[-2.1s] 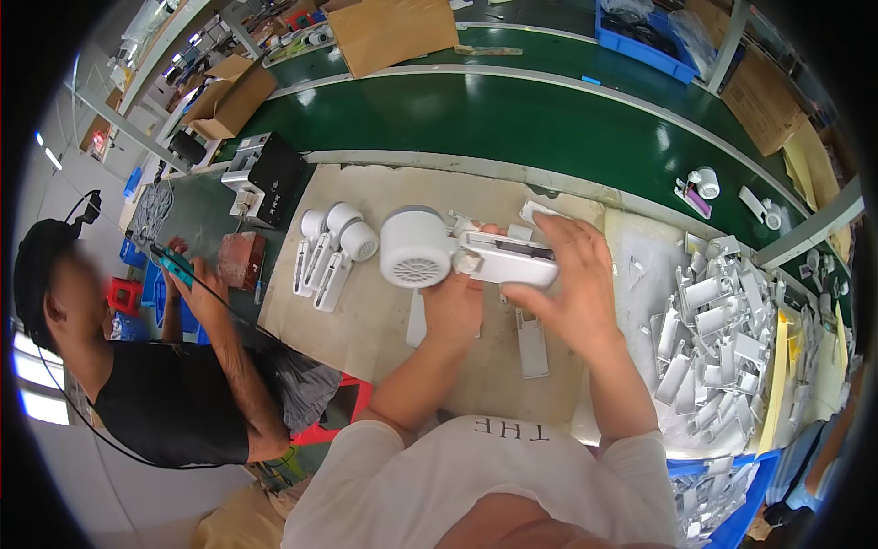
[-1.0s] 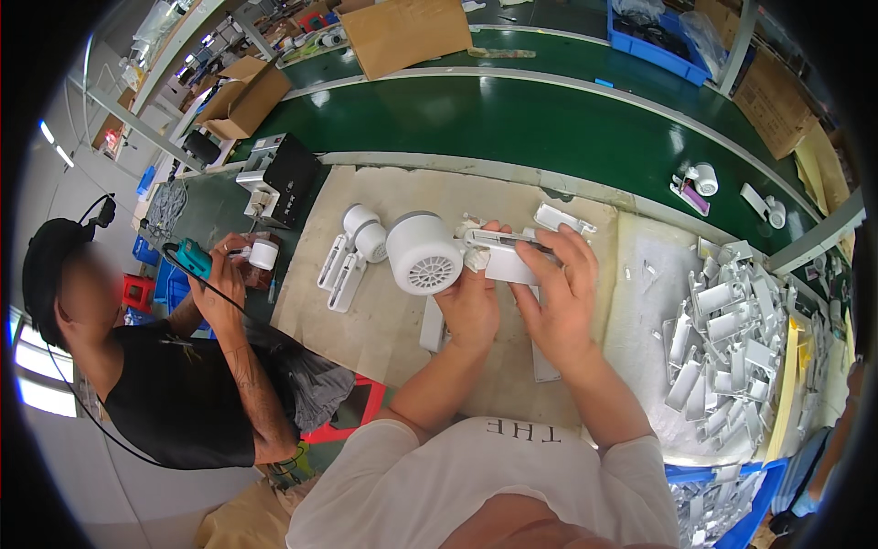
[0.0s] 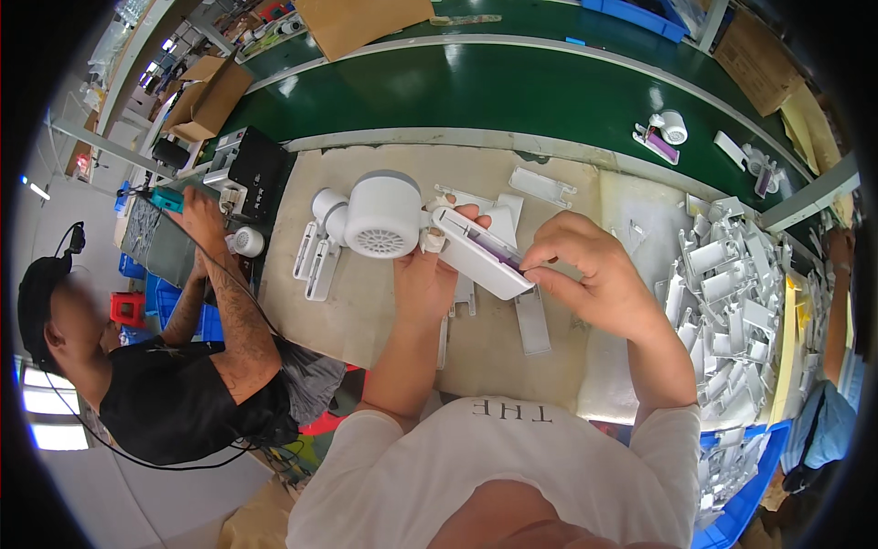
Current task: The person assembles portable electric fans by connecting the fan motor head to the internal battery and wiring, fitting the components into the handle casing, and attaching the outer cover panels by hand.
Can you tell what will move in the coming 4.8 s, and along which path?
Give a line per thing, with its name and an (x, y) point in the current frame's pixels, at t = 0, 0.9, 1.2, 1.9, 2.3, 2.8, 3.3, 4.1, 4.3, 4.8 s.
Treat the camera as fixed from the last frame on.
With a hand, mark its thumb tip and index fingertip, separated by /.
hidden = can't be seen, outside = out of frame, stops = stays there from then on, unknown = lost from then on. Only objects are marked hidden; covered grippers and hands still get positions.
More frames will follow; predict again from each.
white handheld fan: (428, 231) (425, 244) (434, 228) (369, 235) (352, 243) (338, 260) stops
white handheld fan: (661, 137) (661, 137) (661, 137) (661, 137) (661, 137) (661, 137) (590, 111) (477, 235) (498, 243) (513, 260)
left hand: (430, 235)/(437, 198) (431, 240)/(423, 209) (437, 223)/(432, 195) (366, 225)/(386, 210) (349, 257)/(333, 233) (364, 279)/(348, 257) (464, 255)/(467, 238) (499, 214)/(516, 211) (517, 239)/(531, 236) (529, 284)/(527, 260)
right hand: (537, 280)/(530, 266) (497, 265)/(514, 253) (499, 257)/(512, 256) (407, 276)/(435, 259) (477, 252)/(469, 237) (554, 162)/(545, 144) (604, 125)/(607, 91) (586, 226)/(573, 163) (606, 214)/(575, 190) (596, 271)/(573, 215)

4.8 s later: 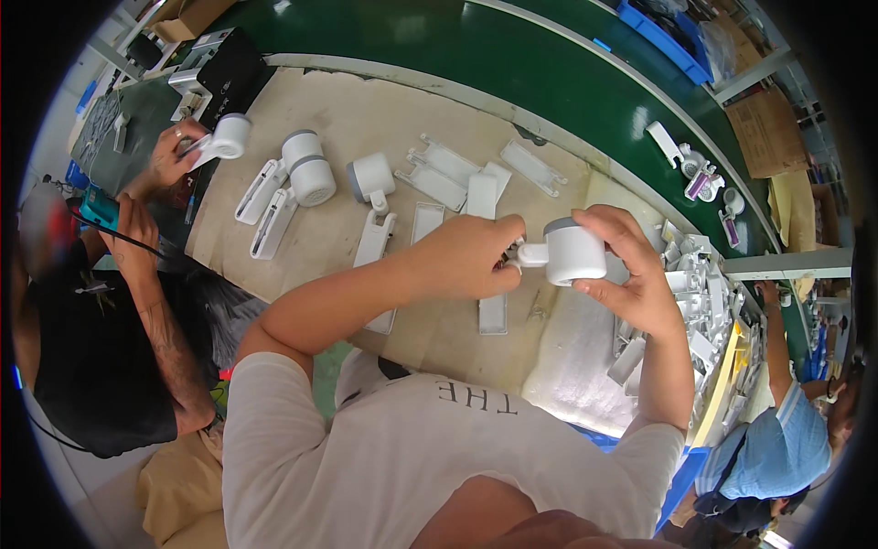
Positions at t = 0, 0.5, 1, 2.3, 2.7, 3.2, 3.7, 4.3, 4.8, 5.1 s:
white handheld fan: (294, 203) (294, 203) (294, 203) (294, 203) (294, 203) (294, 203) (254, 111) stops
white handheld fan: (528, 254) (497, 212) (464, 169) (440, 144) (373, 164) (287, 186) (255, 138) (180, 150) stops
white handheld fan: (678, 151) (678, 151) (678, 151) (678, 151) (678, 151) (678, 151) (611, 97) (571, 119) (477, 222) (521, 244)
white handheld fan: (281, 172) (281, 172) (281, 172) (281, 172) (281, 172) (281, 172) (243, 101) stops
white plastic cover panel: (532, 167) (544, 195) (554, 221) (490, 197) (449, 217) hidden hidden hidden hidden hidden
left hand: (506, 269)/(508, 242) (498, 212)/(509, 221) (459, 181)/(478, 173) (448, 180)/(456, 143) (424, 191)/(421, 158) (280, 217)/(280, 192) (249, 160)/(243, 131) (504, 167)/(524, 188) (494, 202)/(520, 209) (500, 223)/(520, 232)
right hand: (583, 276)/(581, 216) (530, 173)/(528, 145) (564, 242)/(571, 208) (512, 203)/(509, 197) (464, 245)/(472, 229) (520, 187)/(517, 174) (606, 115)/(609, 95) (607, 126)/(619, 123) (521, 260)/(544, 215) (560, 248)/(594, 210)

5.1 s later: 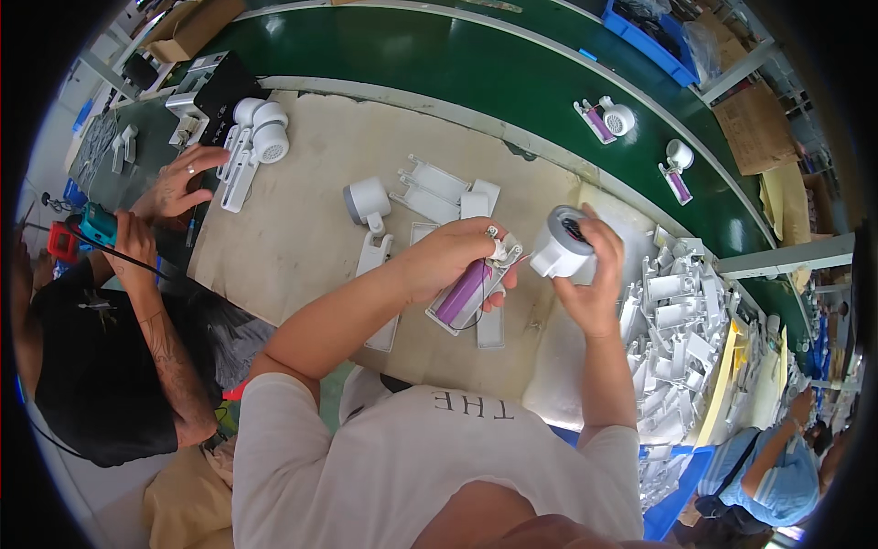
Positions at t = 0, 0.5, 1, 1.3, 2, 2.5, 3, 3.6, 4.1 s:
white handheld fan: (514, 264) (509, 262) (507, 260) (466, 222) (476, 200) (451, 214) (441, 208) (302, 146) (351, 171)
white plastic cover panel: (490, 324) (490, 324) (490, 324) (490, 324) (507, 233) (498, 242) (483, 253) (341, 175) (371, 203)
left hand: (494, 241)/(514, 248) (497, 274)/(497, 262) (496, 289)/(491, 269) (471, 220)/(486, 216) (469, 202)/(478, 179) (457, 229)/(458, 181) (448, 222)/(460, 187) (293, 154)/(318, 120) (358, 188)/(370, 159)
right hand: (554, 260)/(584, 222) (567, 275)/(566, 230) (536, 274)/(521, 218) (506, 296)/(537, 253) (504, 253)/(519, 201) (498, 241)/(534, 190) (476, 276)/(501, 268) (440, 230)/(434, 196) (414, 209)/(412, 196)

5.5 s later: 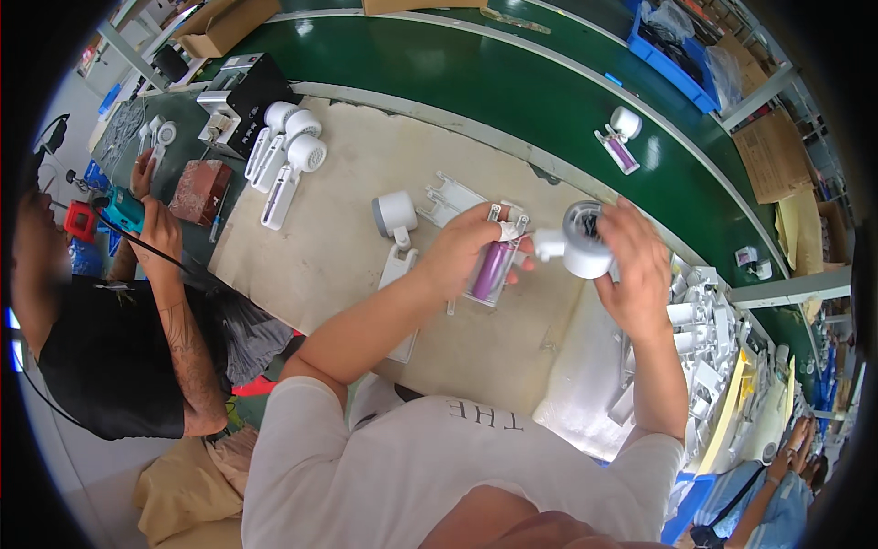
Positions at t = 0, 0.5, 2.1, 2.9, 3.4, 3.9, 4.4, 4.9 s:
white handheld fan: (532, 250) (546, 276) (504, 250) (509, 318) (515, 311) (515, 286) (498, 207) (495, 219)
white plastic cover panel: hidden (500, 226) (581, 228) (588, 368) (578, 355) (583, 286) (558, 254) (517, 225)
left hand: (503, 225)/(521, 220) (526, 283)/(532, 270) (497, 257)/(501, 240) (497, 313)/(504, 312) (490, 316)/(500, 304) (493, 301)/(501, 279) (494, 211)/(509, 196) (494, 235)/(488, 200)
right hand: (599, 256)/(600, 217) (616, 279)/(611, 264) (554, 259)/(566, 187) (609, 311)/(588, 342) (607, 299)/(574, 319) (561, 309)/(572, 237) (537, 265)/(560, 213) (508, 250)/(529, 196)

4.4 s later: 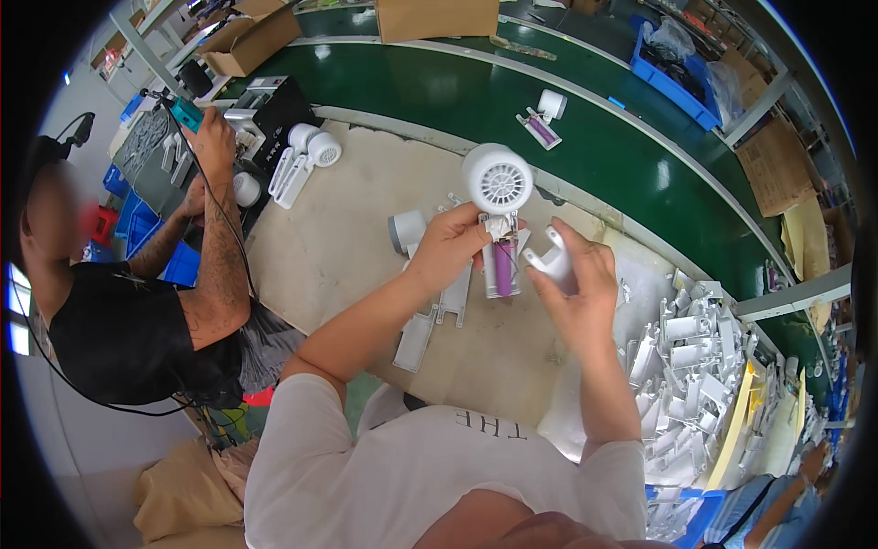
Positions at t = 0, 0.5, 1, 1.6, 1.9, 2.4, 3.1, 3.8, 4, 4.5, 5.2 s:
white handheld fan: (499, 220) (508, 232) (479, 228) (325, 161) (323, 165) (240, 191) stops
white handheld fan: (543, 119) (543, 119) (543, 119) (543, 119) (514, 87) (495, 173) (535, 304) (526, 300) (528, 296) (469, 194) (461, 193)
white plastic cover panel: (554, 261) (516, 235) (515, 266) hidden hidden hidden hidden hidden hidden hidden hidden
white plastic cover panel: (508, 242) (508, 242) (508, 242) (508, 242) (508, 242) (508, 242) (508, 242) (508, 242) (508, 242) (508, 242) (543, 252)
left hand: (497, 224)/(512, 212) (498, 248)/(493, 216) (480, 244)/(479, 201) (334, 181)/(320, 166) (329, 177)/(311, 156) (488, 185)/(511, 190) (522, 291)/(531, 288) (515, 313)/(521, 290) (513, 312)/(518, 287) (467, 178)/(492, 171) (463, 193)/(476, 177)
right hand: (538, 276)/(557, 225) (511, 261)/(527, 208) (521, 285)/(533, 275) (505, 142)/(529, 117) (510, 137)/(525, 123) (512, 261)/(543, 209) (616, 295)/(611, 293) (579, 328)/(581, 269) (573, 318)/(571, 256) (554, 249)/(536, 223) (551, 275)/(552, 232)

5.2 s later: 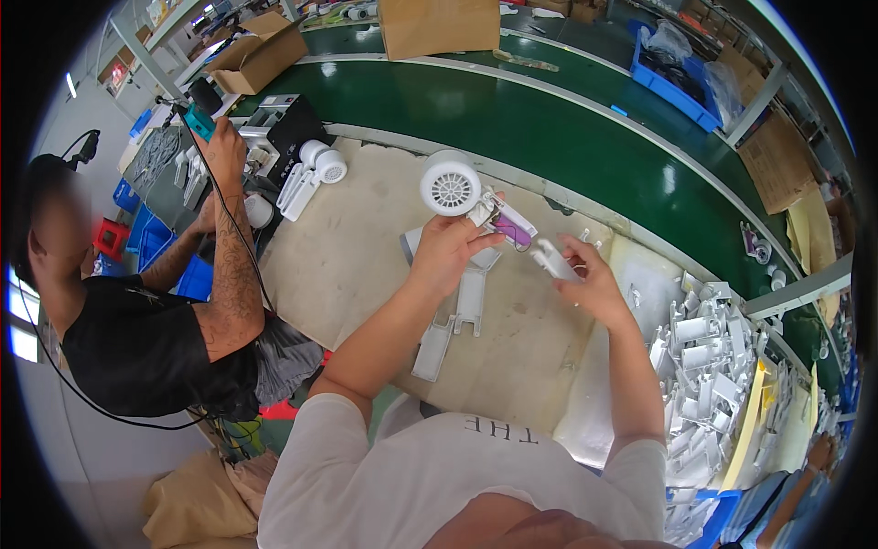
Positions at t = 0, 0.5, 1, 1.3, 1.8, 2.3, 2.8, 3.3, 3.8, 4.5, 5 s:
white handheld fan: (477, 206) (501, 235) (498, 239) (465, 217) (416, 207) (311, 220) stops
white handheld fan: (416, 254) (416, 254) (416, 254) (416, 254) (416, 254) (420, 280) (444, 287) (564, 281) (580, 301) (568, 305) (579, 308)
white plastic cover panel: (554, 261) (528, 254) (541, 272) (502, 245) (453, 233) hidden hidden hidden hidden hidden hidden
left hand: (476, 207)/(488, 191) (501, 236)/(503, 211) (497, 246)/(500, 200) (463, 222)/(463, 191) (413, 206)/(421, 186) (398, 272)/(379, 242) (440, 274)/(454, 260) (543, 262)/(561, 258) (566, 256)/(581, 267) (555, 278)/(573, 273) (559, 305)/(567, 299)
right hand: (562, 284)/(562, 241) (526, 274)/(524, 231) (551, 284)/(561, 283) (505, 271)/(520, 271) (469, 270)/(472, 255) (448, 245)/(413, 230) (460, 270)/(441, 232) (574, 292)/(585, 239) (622, 299)/(575, 270) (593, 329)/(593, 275) (624, 310)/(620, 297)

